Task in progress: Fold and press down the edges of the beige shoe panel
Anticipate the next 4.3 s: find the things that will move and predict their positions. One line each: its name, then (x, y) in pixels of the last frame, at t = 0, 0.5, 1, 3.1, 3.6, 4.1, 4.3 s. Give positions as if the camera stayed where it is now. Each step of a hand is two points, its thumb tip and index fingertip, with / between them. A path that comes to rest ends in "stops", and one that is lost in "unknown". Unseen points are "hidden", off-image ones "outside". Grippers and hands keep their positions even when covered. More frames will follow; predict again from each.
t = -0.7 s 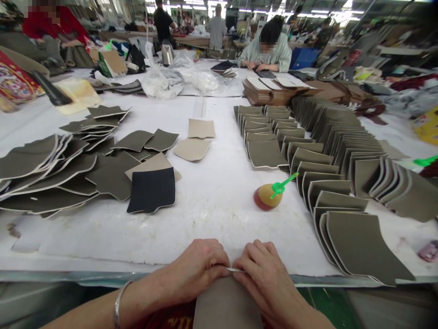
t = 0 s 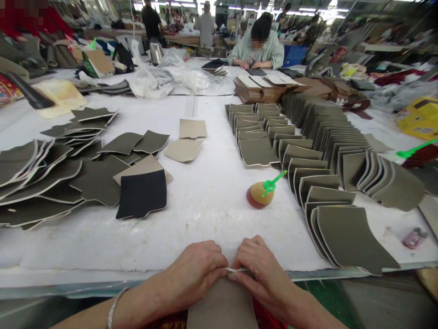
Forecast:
beige shoe panel: (222, 302) (222, 303) (222, 302) hidden (217, 172) stops
beige shoe panel: (145, 168) (145, 168) (145, 168) (145, 168) (149, 169) (167, 194) (194, 256)
left hand: (227, 270)/(224, 282) (227, 268)/(222, 282) (223, 274)/(227, 276) (193, 231)/(193, 231) (134, 167)/(129, 166) (142, 176)/(146, 181) (187, 243)/(187, 241)
right hand: (229, 271)/(238, 276) (245, 271)/(253, 284) (244, 272)/(246, 277) unknown

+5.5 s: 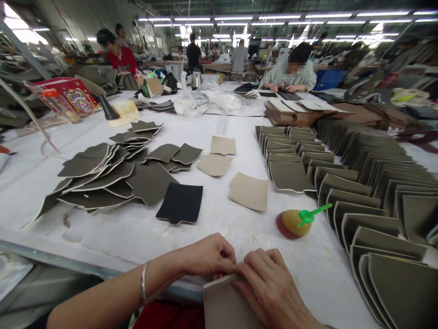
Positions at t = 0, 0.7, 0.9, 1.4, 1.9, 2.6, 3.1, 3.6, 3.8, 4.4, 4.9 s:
beige shoe panel: (229, 305) (233, 315) (232, 314) (236, 315) (235, 321) (241, 317) (243, 312) (239, 307) (236, 306) (229, 315) (231, 327)
left hand: (235, 272)/(232, 275) (232, 276)/(230, 281) (231, 275)/(233, 280) (233, 274)/(236, 281) (232, 281)/(235, 285) (231, 279)/(233, 282) (242, 269)/(239, 281) (233, 268)/(226, 276) (224, 273)/(226, 277) (227, 279)/(227, 281) (225, 285)/(227, 289)
right hand: (239, 272)/(239, 281) (240, 275)/(244, 283) (242, 276)/(244, 282) (248, 277)/(249, 283) (243, 277)/(247, 290) (256, 277)/(256, 280) (257, 274)/(259, 279) (258, 271)/(260, 280) (251, 271)/(246, 272) (233, 276)/(234, 284) (235, 285)/(237, 296)

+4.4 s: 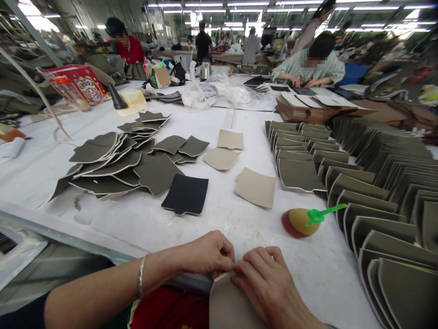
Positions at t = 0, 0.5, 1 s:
beige shoe panel: (233, 305) (233, 316) (235, 315)
right hand: (237, 269)/(238, 277) (239, 277)/(240, 288) (242, 278)/(238, 282)

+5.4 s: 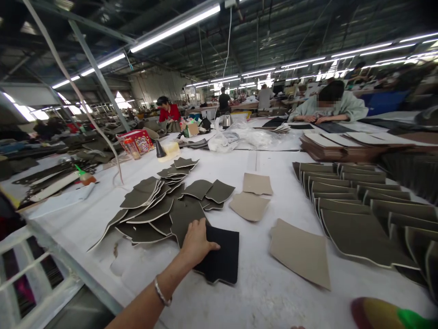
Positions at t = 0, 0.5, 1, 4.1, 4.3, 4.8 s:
black shoe panel: (217, 254) (232, 271) (226, 250) (223, 266) stops
left hand: (216, 246)/(208, 223) (226, 251)/(222, 254) (233, 264)/(233, 258) outside outside outside

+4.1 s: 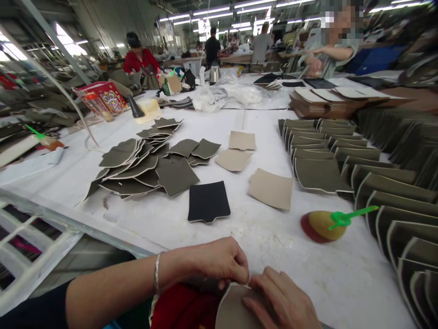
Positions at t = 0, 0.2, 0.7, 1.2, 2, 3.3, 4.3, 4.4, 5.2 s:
beige shoe panel: (237, 311) (238, 320) outside (241, 328) (253, 285) (285, 295) (278, 297) (273, 299) (268, 290)
left hand: (243, 286)/(243, 288) (245, 297)/(244, 297) (247, 295)/(245, 303) (253, 305)/(253, 311) (252, 273)/(249, 273) (260, 288)/(259, 294) (249, 291)/(242, 301) (240, 274)/(231, 283) (249, 283)/(234, 291)
right hand: (252, 294)/(253, 297) (249, 302)/(251, 310) (255, 306)/(258, 325) (261, 307)/(249, 312) (246, 270)/(259, 282) (271, 291)/(271, 305) (267, 302)/(266, 315) (276, 296)/(280, 316) (253, 284)/(263, 309)

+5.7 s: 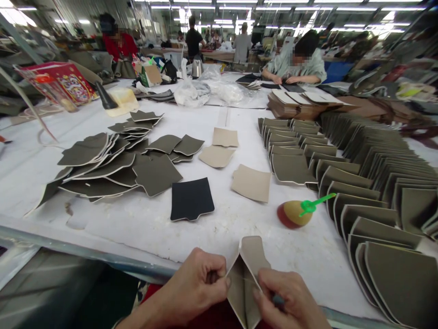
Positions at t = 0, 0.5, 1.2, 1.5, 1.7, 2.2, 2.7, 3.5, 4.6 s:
beige shoe panel: (249, 281) (235, 281) (230, 280) (221, 298) (221, 295) (222, 292) (223, 297) (220, 306) (221, 312)
left hand: (226, 279)/(211, 288) (231, 257)/(237, 259) (232, 281)/(236, 278) (218, 277)/(224, 279) (217, 271)/(219, 282) (218, 267)/(209, 281) (218, 271)/(204, 282) (216, 283)/(217, 286) (225, 281)/(224, 289)
right hand: (255, 285)/(275, 304) (242, 281)/(230, 269) (244, 250)/(246, 263) (237, 274)/(233, 285) (238, 270)/(232, 279) (236, 265)/(231, 274) (237, 273)/(229, 280) (234, 279)/(232, 293) (232, 277)/(231, 294)

